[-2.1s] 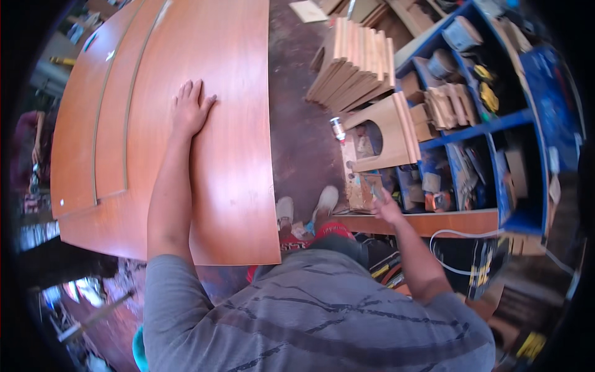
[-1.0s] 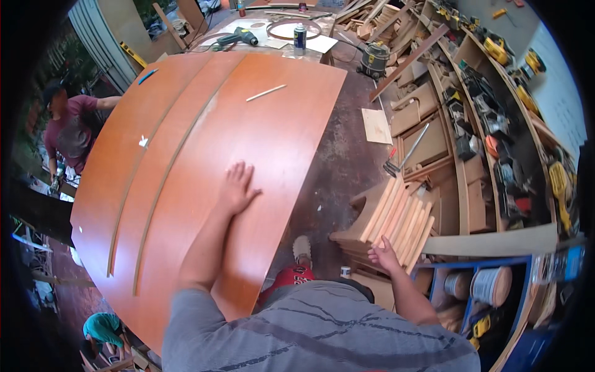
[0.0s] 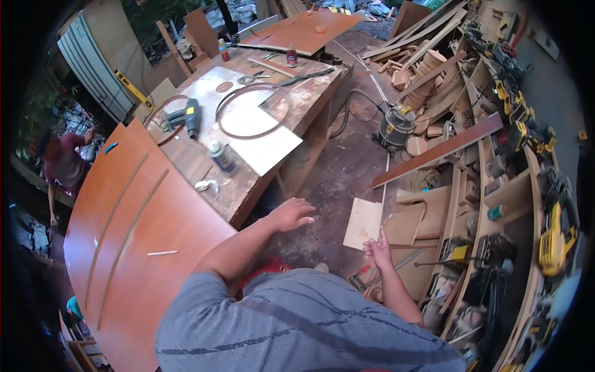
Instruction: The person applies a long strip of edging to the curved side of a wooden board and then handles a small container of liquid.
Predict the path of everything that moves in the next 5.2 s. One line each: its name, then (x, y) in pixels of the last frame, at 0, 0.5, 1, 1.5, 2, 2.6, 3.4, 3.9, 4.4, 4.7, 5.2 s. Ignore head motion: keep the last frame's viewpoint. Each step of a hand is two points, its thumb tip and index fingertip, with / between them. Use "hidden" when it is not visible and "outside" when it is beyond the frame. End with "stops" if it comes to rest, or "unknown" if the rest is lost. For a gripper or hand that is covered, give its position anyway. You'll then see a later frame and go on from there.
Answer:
left hand: (312, 220)/(313, 206) (348, 134)/(347, 131) (363, 80)/(362, 78) (335, 56)/(326, 52) (320, 43)/(312, 41) (314, 44)/(310, 42) (307, 45)/(303, 43) (309, 45)/(304, 42) (308, 44)/(303, 43) (298, 45)/(295, 44) (276, 42)/(273, 43)
right hand: (371, 237)/(382, 229) (408, 168)/(413, 165) (398, 98)/(399, 95) (346, 34)/(341, 28) (338, 33)/(333, 26) (314, 31)/(308, 24) (293, 30)/(284, 25) (288, 29)/(281, 25) (306, 27)/(302, 23) stops

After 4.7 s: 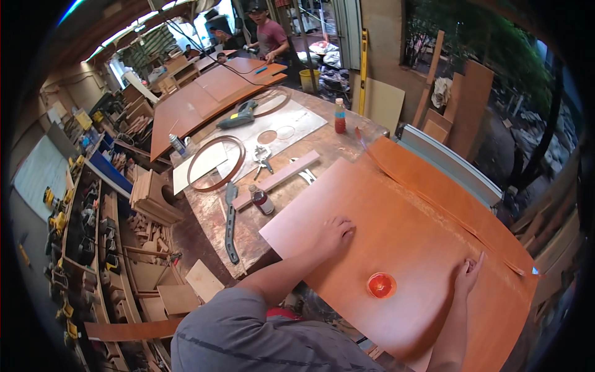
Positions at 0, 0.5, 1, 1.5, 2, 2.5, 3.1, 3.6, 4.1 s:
left hand: (351, 232)/(352, 226) (367, 190)/(366, 185) (389, 189)/(386, 186) (352, 132)/(354, 129) (364, 123)/(368, 121) (379, 105)/(381, 104) (400, 92)/(401, 91) (404, 84)/(404, 84) (403, 85)/(403, 86)
right hand: (469, 262)/(484, 251) (468, 263)/(482, 253) (469, 266)/(484, 256) (468, 266)/(485, 256) (466, 267)/(484, 257) (465, 265)/(483, 256) (442, 224)/(462, 210) (428, 189)/(440, 172) (424, 183)/(434, 168)

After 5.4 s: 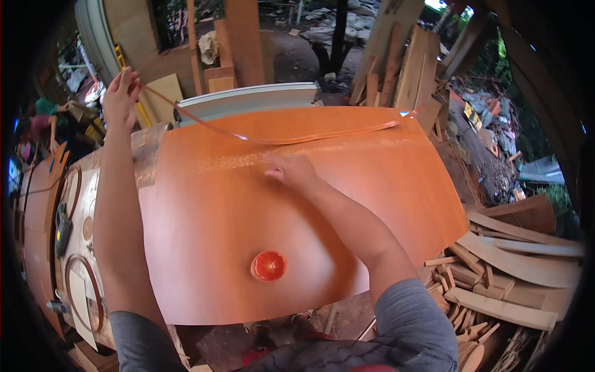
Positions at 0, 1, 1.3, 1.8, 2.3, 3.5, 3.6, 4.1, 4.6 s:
long orange-brown edging strip: (279, 142) (329, 129) (326, 130) (319, 127) (322, 108) (162, 356) (163, 360) outside outside
left hand: (126, 69)/(130, 67) (124, 69)/(126, 69) (137, 65)/(137, 65) (147, 52)/(146, 52) unknown
right hand: (275, 167)/(268, 155) (431, 117)/(431, 130) (429, 106)/(432, 115) (423, 86)/(429, 88) (497, 81)/(492, 77) (576, 147)/(566, 142) (576, 147)/(566, 143) (575, 146)/(567, 144) (572, 152)/(562, 149)

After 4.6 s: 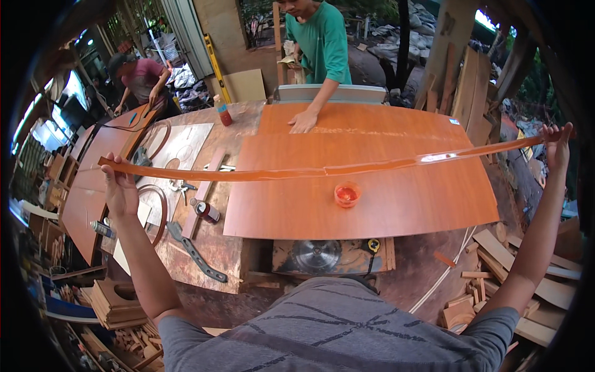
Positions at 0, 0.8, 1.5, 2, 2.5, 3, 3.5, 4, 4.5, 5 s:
long orange-brown edging strip: (325, 171) (384, 160) (416, 156) (436, 154) (440, 159) stops
left hand: (103, 169)/(112, 154) (128, 136)/(138, 124) (160, 118)/(170, 107) (175, 107)/(185, 97) (179, 103)/(189, 94) (171, 107)/(182, 97) (174, 110)/(185, 101) (174, 112)/(184, 102) (173, 112)/(184, 102) (177, 109)/(187, 100)
right hand: (566, 125)/(560, 127) (572, 139)/(565, 140) (578, 148)/(572, 147) unknown

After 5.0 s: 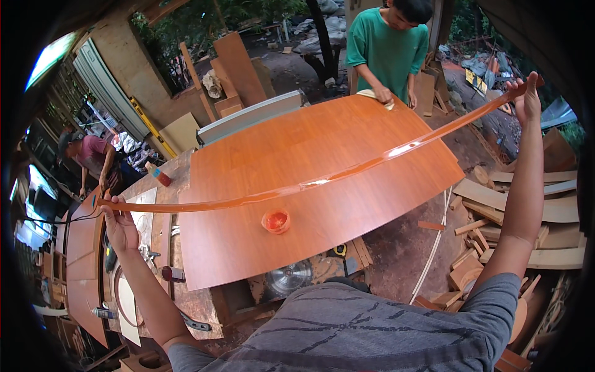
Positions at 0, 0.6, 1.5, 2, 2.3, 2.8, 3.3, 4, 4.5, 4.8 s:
long orange-brown edging strip: (299, 187) (310, 178) (319, 159) (304, 160) (305, 158) (309, 149) (288, 155) (301, 133) (303, 141) (301, 144)
left hand: (103, 207)/(108, 195) (135, 207)/(139, 197) (181, 205)/(182, 199) (183, 200)/(185, 194) (183, 201)/(185, 195) (183, 198)/(185, 192) (180, 195)/(181, 190) (184, 165)/(184, 161) stops
right hand: (533, 75)/(524, 76) (529, 70)/(522, 71) (466, 9)/(464, 10) outside outside outside outside/(451, 0) (404, 17)/(409, 20) (392, 39)/(413, 40) (389, 54)/(413, 59)

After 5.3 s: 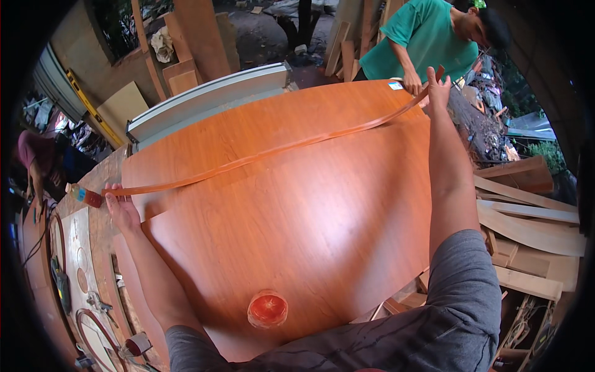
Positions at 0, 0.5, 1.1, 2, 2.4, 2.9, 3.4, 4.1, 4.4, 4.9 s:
long orange-brown edging strip: (279, 150) (285, 148) (282, 148) (266, 161) stops
small clear cup of orange liquid: (268, 310) (268, 310) (268, 310) (268, 310) (268, 310) (268, 310) (268, 310) outside outside outside
left hand: (107, 194)/(108, 182) (109, 191)/(112, 182) (119, 182)/(121, 176) (128, 211)/(129, 214) (163, 286)/(168, 296) (194, 305)/(182, 291) (274, 295)/(235, 263) outside outside outside
right hand: (427, 65)/(448, 77) (439, 97)/(454, 107) (379, 273)/(407, 237) (363, 290)/(390, 255) (351, 321)/(369, 305) (361, 298)/(384, 282) (317, 355)/(330, 337) outside outside outside

